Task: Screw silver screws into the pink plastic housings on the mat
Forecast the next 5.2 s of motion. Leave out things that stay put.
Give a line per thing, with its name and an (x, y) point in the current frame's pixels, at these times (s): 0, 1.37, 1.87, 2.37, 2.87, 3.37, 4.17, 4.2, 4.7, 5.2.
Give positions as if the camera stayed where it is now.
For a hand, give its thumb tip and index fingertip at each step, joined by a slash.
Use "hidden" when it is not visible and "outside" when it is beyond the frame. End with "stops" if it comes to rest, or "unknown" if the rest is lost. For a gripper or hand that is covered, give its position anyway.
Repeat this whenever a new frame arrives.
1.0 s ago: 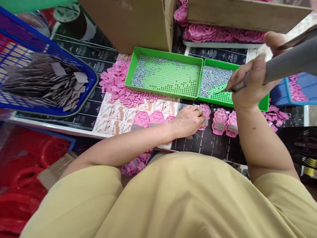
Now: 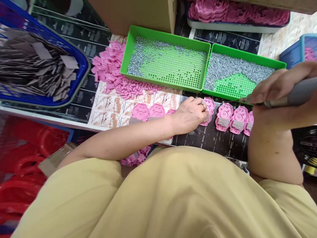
grey electric screwdriver: (297, 94) hidden (290, 41) (285, 76) (278, 122) (273, 124) (278, 128) (278, 128) (269, 126) (295, 105)
left hand: (202, 116)/(201, 116) (204, 115)/(203, 116) (203, 116)/(204, 115) (202, 116)/(202, 116) (201, 116)/(201, 117) (208, 118)/(210, 114) (203, 125)/(207, 110) (203, 125)/(208, 110) (204, 124)/(207, 113) (203, 125)/(207, 114)

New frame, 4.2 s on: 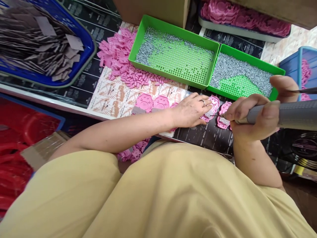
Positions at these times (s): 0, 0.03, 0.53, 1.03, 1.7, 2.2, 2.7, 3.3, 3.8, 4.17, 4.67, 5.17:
grey electric screwdriver: (285, 114) (284, 114) (277, 113) (299, 97) (297, 45) (294, 56) (297, 59) (301, 62) (275, 101) (288, 103) (300, 94) (306, 89)
left hand: (204, 121)/(210, 107) (204, 121)/(210, 108) (205, 120)/(209, 110) (205, 122)/(209, 111) (208, 103)/(207, 103) (223, 84)/(222, 84) (226, 83)/(220, 84) (212, 99)/(206, 99) (203, 119)/(199, 119) (207, 119)/(203, 117) (222, 94)/(216, 96) (225, 89)/(222, 91)
right hand: (267, 103)/(279, 84) (265, 103)/(277, 83) (253, 106)/(262, 88) (288, 83)/(291, 54) (280, 33)/(284, 18) outside/(279, 57) unknown

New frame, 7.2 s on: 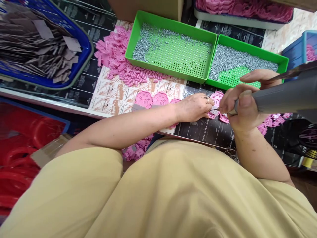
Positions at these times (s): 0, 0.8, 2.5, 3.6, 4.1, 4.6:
grey electric screwdriver: (280, 99) (297, 114) (295, 143) hidden hidden (257, 100)
pink plastic housing with grey insert: (175, 103) (175, 103) (175, 103) (198, 106) (202, 104) (202, 104)
left hand: (208, 116)/(206, 112) (212, 116)/(206, 113) (213, 127)/(205, 120) (196, 121)/(197, 112) (200, 115)/(199, 108) (199, 112)/(197, 109)
right hand: (237, 100)/(241, 83) (278, 111)/(296, 76) unknown

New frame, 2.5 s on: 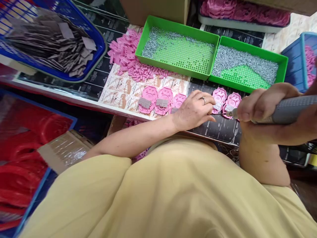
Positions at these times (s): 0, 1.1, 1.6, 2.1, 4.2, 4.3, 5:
grey electric screwdriver: (292, 110) hidden hidden (257, 82) hidden hidden hidden
pink plastic housing with grey insert: (178, 103) (200, 100) (204, 100) (205, 100) (204, 100) (204, 103) (205, 100)
left hand: (215, 121)/(207, 114) (198, 116)/(200, 107) (203, 110)/(202, 104) (202, 107)/(200, 105) (204, 91)/(205, 91) (210, 90)/(212, 84) (202, 102)/(205, 105)

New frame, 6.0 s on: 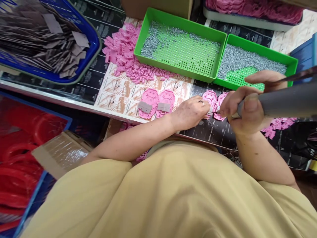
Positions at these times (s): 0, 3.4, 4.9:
left hand: (205, 114)/(204, 114) (204, 110)/(214, 104) (209, 117)/(210, 107)

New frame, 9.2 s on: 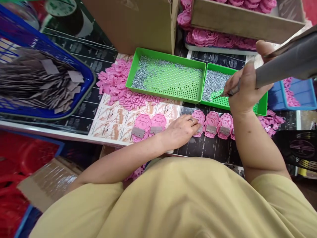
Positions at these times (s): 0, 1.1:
grey electric screwdriver: (280, 67) (259, 106)
right hand: (252, 59)/(259, 48) (262, 99)/(241, 96)

